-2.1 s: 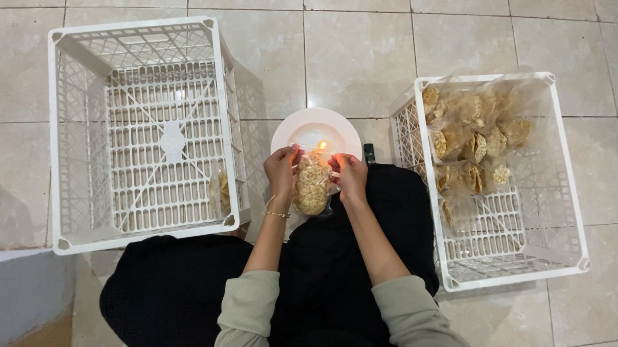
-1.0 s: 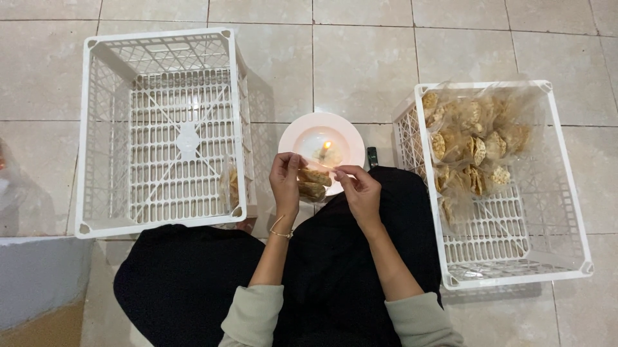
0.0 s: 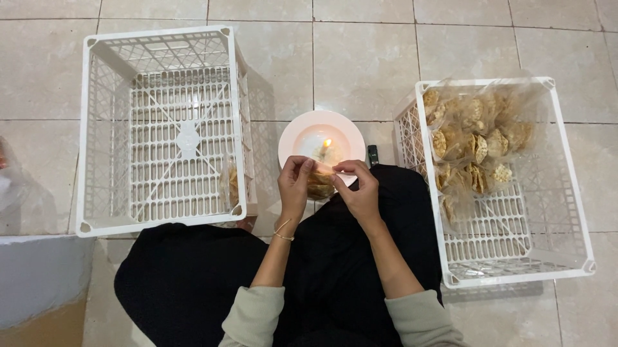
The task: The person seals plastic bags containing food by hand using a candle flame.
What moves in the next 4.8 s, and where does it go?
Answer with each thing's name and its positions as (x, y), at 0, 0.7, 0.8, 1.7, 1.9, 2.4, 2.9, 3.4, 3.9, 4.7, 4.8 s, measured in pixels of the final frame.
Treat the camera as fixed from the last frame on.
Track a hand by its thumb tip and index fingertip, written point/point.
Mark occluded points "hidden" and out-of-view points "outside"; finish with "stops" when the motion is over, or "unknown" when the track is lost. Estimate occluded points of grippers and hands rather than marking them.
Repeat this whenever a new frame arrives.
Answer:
left hand: (309, 160)/(311, 163) (309, 160)/(311, 163) (312, 161)/(314, 163) (315, 163)/(317, 166) (315, 162)/(317, 166) (311, 161)/(312, 164) (304, 154)/(305, 155) (305, 151)/(305, 153) (307, 150)/(306, 153) (314, 145)/(313, 149) (315, 146)/(314, 150)
right hand: (328, 175)/(334, 168) (332, 173)/(334, 168) (331, 174)/(334, 167) (331, 172)/(333, 169) (328, 174)/(333, 163) (335, 168)/(340, 153) (338, 163)/(336, 164) (337, 158)/(335, 161) (338, 158)/(338, 163) (343, 157)/(341, 160) (344, 158)/(342, 160)

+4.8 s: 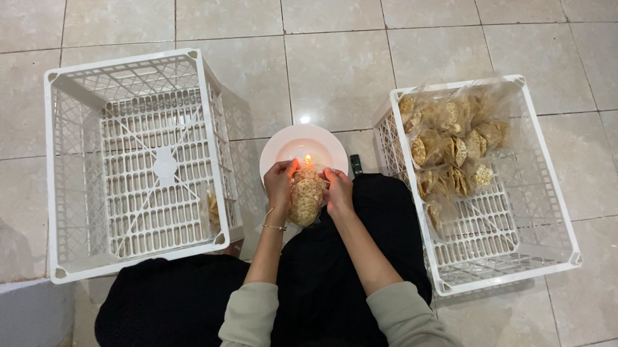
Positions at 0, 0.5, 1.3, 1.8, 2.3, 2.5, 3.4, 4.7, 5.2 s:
clear plastic bag of crackers: (306, 197) (309, 195) (313, 196) (314, 196) (308, 195) (305, 195) (302, 193) (377, 237) (476, 285)
left hand: (296, 159)/(296, 163) (302, 161)/(301, 163) (309, 162)/(308, 163) (311, 162)/(310, 163) (301, 159)/(301, 161) (296, 159)/(295, 161) (292, 155)/(291, 159) (384, 199)/(383, 198) (502, 246)/(499, 249)
right hand: (327, 167)/(325, 170) (331, 169)/(329, 172) (334, 172)/(330, 176) (336, 172)/(335, 174) (330, 168)/(330, 171) (326, 168)/(326, 170) (323, 164)/(321, 167) (410, 220)/(402, 215) (516, 276)/(510, 268)

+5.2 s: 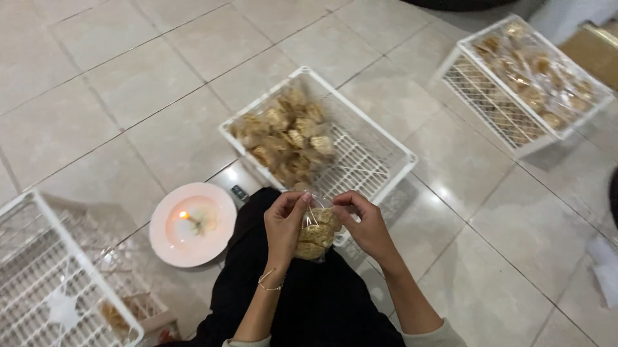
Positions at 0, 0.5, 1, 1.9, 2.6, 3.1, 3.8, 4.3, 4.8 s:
clear plastic bag of crackers: (315, 231) (356, 232) (362, 236) (356, 239) (347, 241) (330, 241) (234, 252) (167, 296) (171, 308)
left hand: (311, 194)/(313, 197) (356, 203)/(356, 203) (360, 208)/(361, 210) (357, 211)/(357, 211) (351, 215)/(350, 216) (332, 217)/(330, 217) (209, 226)/(206, 214) (163, 273)/(149, 262) (157, 286)/(153, 283)
right hand: (332, 207)/(331, 204) (370, 213)/(370, 212) (378, 216)/(376, 215) (367, 214)/(364, 215) (356, 211)/(349, 211) (335, 205)/(329, 209) (243, 221)/(244, 215) (162, 261)/(163, 259) (148, 274)/(150, 273)

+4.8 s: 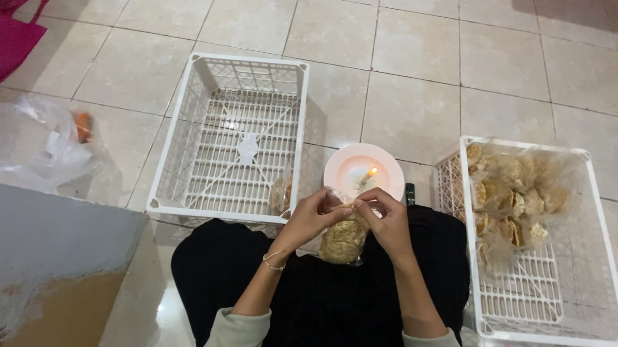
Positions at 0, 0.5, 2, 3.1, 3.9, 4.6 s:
clear plastic bag of crackers: (343, 236) (247, 166) (313, 189) (268, 198) (276, 199) (281, 198)
left hand: (350, 213)/(341, 206) (235, 167)/(230, 172) (315, 190)/(286, 156) (272, 186)/(253, 174) (276, 197)/(273, 197) (269, 191)/(266, 187)
right hand: (356, 200)/(356, 201) (355, 201)/(352, 189) (318, 220)/(331, 190) (326, 225)/(328, 198) (328, 226)/(324, 202) (333, 226)/(329, 202)

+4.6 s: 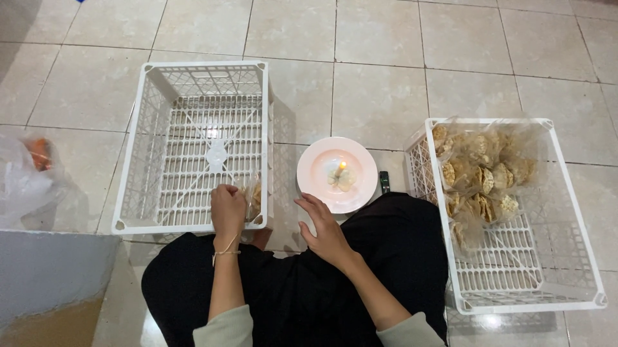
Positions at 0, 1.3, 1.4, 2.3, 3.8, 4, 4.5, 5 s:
clear plastic bag of crackers: (464, 235) (464, 235) (464, 235) (463, 243) (520, 321) (529, 330) outside outside
left hand: (236, 195)/(233, 191) (256, 184)/(256, 167) (294, 186)/(302, 173) (469, 259)/(475, 241) (530, 300)/(523, 294) (542, 311)/(536, 308) (550, 319)/(550, 322) outside
right hand: (303, 222)/(295, 199) (366, 214)/(368, 217) (411, 218)/(414, 216) (463, 256)/(459, 251) (592, 338)/(579, 312) outside/(596, 334) outside outside

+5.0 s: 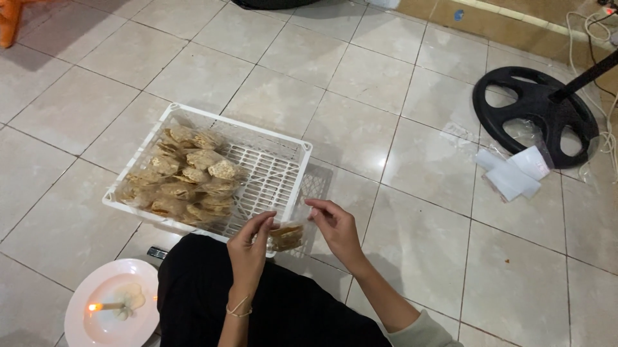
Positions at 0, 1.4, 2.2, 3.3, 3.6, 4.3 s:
clear plastic bag of crackers: (288, 234) (294, 235) (305, 246) (310, 252) (302, 262) (300, 259)
left hand: (270, 222)/(275, 214) (283, 235)/(287, 227) (295, 241)/(297, 242) (300, 244)/(299, 254) (294, 247)/(290, 260) (295, 246)/(293, 261)
right hand: (313, 210)/(305, 202) (300, 226)/(296, 224) (308, 236)/(303, 237) (323, 234)/(313, 235) (308, 249)/(307, 251) (310, 242)/(305, 246)

